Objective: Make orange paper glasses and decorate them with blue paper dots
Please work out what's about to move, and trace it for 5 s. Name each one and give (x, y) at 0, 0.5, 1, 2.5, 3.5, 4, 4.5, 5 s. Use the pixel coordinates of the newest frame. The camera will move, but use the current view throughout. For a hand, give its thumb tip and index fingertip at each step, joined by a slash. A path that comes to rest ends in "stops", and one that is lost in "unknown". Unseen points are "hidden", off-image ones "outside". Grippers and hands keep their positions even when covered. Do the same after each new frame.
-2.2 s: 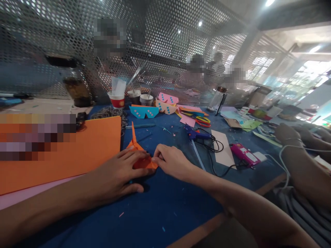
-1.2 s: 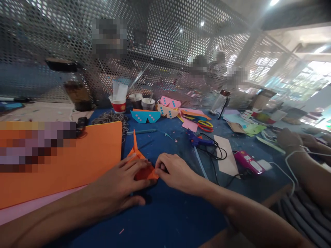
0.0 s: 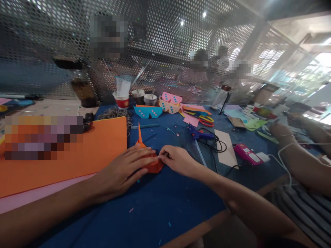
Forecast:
orange paper glasses: (148, 160) (147, 159) (148, 160) (152, 156) (150, 153) (148, 158) (145, 157) (148, 151)
left hand: (145, 169)/(158, 160) (129, 140)/(130, 135) (138, 144)/(141, 138) (136, 146)/(139, 151) (137, 144)/(138, 150) (140, 152)/(141, 155) (141, 155)/(144, 159) (142, 157)/(146, 161)
right hand: (160, 157)/(159, 159) (160, 160)/(160, 160) (162, 159)/(161, 160) (167, 144)/(164, 145) (173, 138)/(169, 137) (149, 154)/(147, 146) (146, 153)/(145, 156) (144, 155)/(148, 156)

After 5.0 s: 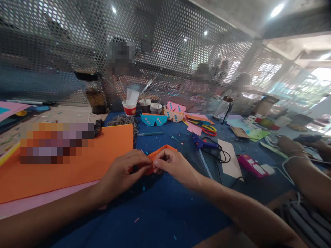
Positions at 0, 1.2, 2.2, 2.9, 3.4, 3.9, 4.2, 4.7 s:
left hand: (149, 164)/(153, 168) (149, 163)/(151, 164) (148, 163)/(151, 167) (149, 163)/(149, 166) (149, 165)/(150, 169) (148, 165)/(150, 167) (149, 164)/(149, 166) (147, 160)/(147, 161)
right hand: (151, 163)/(155, 164) (153, 164)/(152, 164) (154, 164)/(157, 167) (153, 165)/(157, 168) (154, 167)/(155, 169) (152, 166)/(157, 168) (151, 164)/(159, 165) (168, 138)/(177, 127)

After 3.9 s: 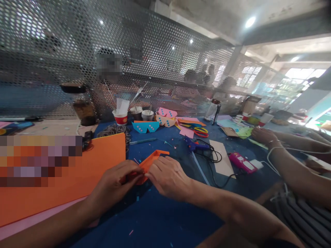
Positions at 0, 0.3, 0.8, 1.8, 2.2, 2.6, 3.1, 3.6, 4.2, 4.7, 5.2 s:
orange paper glasses: (148, 164) (147, 165) (147, 164) (160, 181) (151, 193) (136, 203) (131, 208) (123, 207) (124, 205) (120, 207) (121, 205)
left hand: (142, 173)/(144, 175) (142, 172)/(142, 174) (139, 168)/(140, 169) (143, 165)/(143, 159) (155, 157)/(152, 160) (155, 157)/(153, 161) (154, 159)/(151, 164) stops
right hand: (145, 174)/(151, 175) (144, 172)/(153, 172) (160, 144)/(168, 133) (157, 152)/(155, 150) (157, 152)/(154, 155) (154, 154)/(152, 156) (155, 158)/(152, 159) (155, 159)/(151, 161) (156, 162)/(153, 165) (152, 161)/(153, 162) (152, 160)/(153, 162)

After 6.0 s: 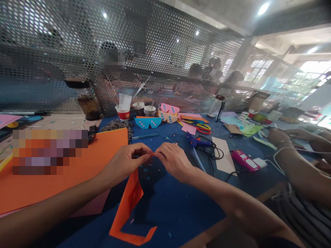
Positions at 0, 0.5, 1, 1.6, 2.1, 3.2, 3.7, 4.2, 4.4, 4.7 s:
orange paper glasses: (129, 199) (125, 198) (125, 194) (132, 185) (148, 165) (139, 169) (132, 186) (151, 145) (155, 142) (150, 147)
left hand: (156, 155)/(153, 157) (155, 157)/(153, 158) (155, 155)/(153, 156) (149, 146)/(145, 145) (141, 138)/(134, 137) (140, 137)/(133, 135) (145, 142)/(139, 140) (138, 146)/(143, 141) (147, 164)/(147, 156) (154, 164)/(151, 158)
right hand: (154, 153)/(156, 157) (155, 153)/(156, 159) (154, 152)/(156, 158) (160, 146)/(157, 144) (166, 139)/(163, 140) (150, 159)/(150, 157) (138, 182)/(146, 178) (155, 145)/(159, 148) (157, 143)/(162, 147) (151, 152)/(155, 151)

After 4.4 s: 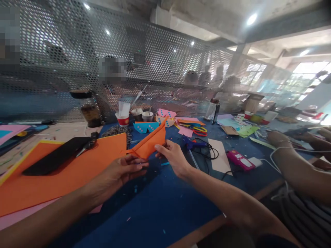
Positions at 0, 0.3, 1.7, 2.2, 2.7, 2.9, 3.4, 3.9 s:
orange paper glasses: (150, 144) (145, 149) (144, 150) (144, 150) (143, 150) (145, 151) (144, 150) (136, 145)
red and yellow scissors: (195, 129) (195, 129) (195, 129) (195, 129) (192, 127) (194, 128) (208, 129) (179, 125)
left hand: (143, 166)/(143, 158) (148, 164)/(146, 160) (143, 159)/(139, 161) (143, 159)/(139, 163) (143, 158)/(140, 164) (143, 158)/(140, 165) (143, 159)/(141, 162) (137, 154)/(133, 157)
right hand: (151, 145)/(157, 149) (146, 153)/(151, 153) (150, 145)/(154, 157) (192, 129)/(194, 125) (197, 133)/(198, 129) (198, 133)/(199, 130) (207, 133)/(208, 130) (173, 140)/(170, 135)

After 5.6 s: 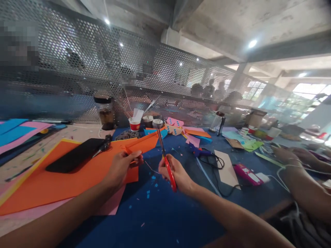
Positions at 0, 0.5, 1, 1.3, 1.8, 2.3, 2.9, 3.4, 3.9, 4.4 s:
orange paper glasses: (143, 144) (139, 137) (146, 142) (150, 137) (151, 139) (152, 131) (160, 140) stops
red and yellow scissors: (165, 158) (163, 162) (179, 153) (180, 152) (175, 150) (174, 157) stops
left hand: (143, 151)/(139, 156) (140, 144)/(136, 149) (146, 149)/(142, 154) (151, 144)/(146, 148) (152, 145)/(147, 150) (153, 140)/(149, 143) (159, 147)/(156, 151) stops
right hand: (158, 172)/(162, 167) (154, 175)/(163, 176) (173, 167)/(175, 173) (172, 160)/(174, 170) (172, 162)/(172, 175) (167, 168)/(175, 177) stops

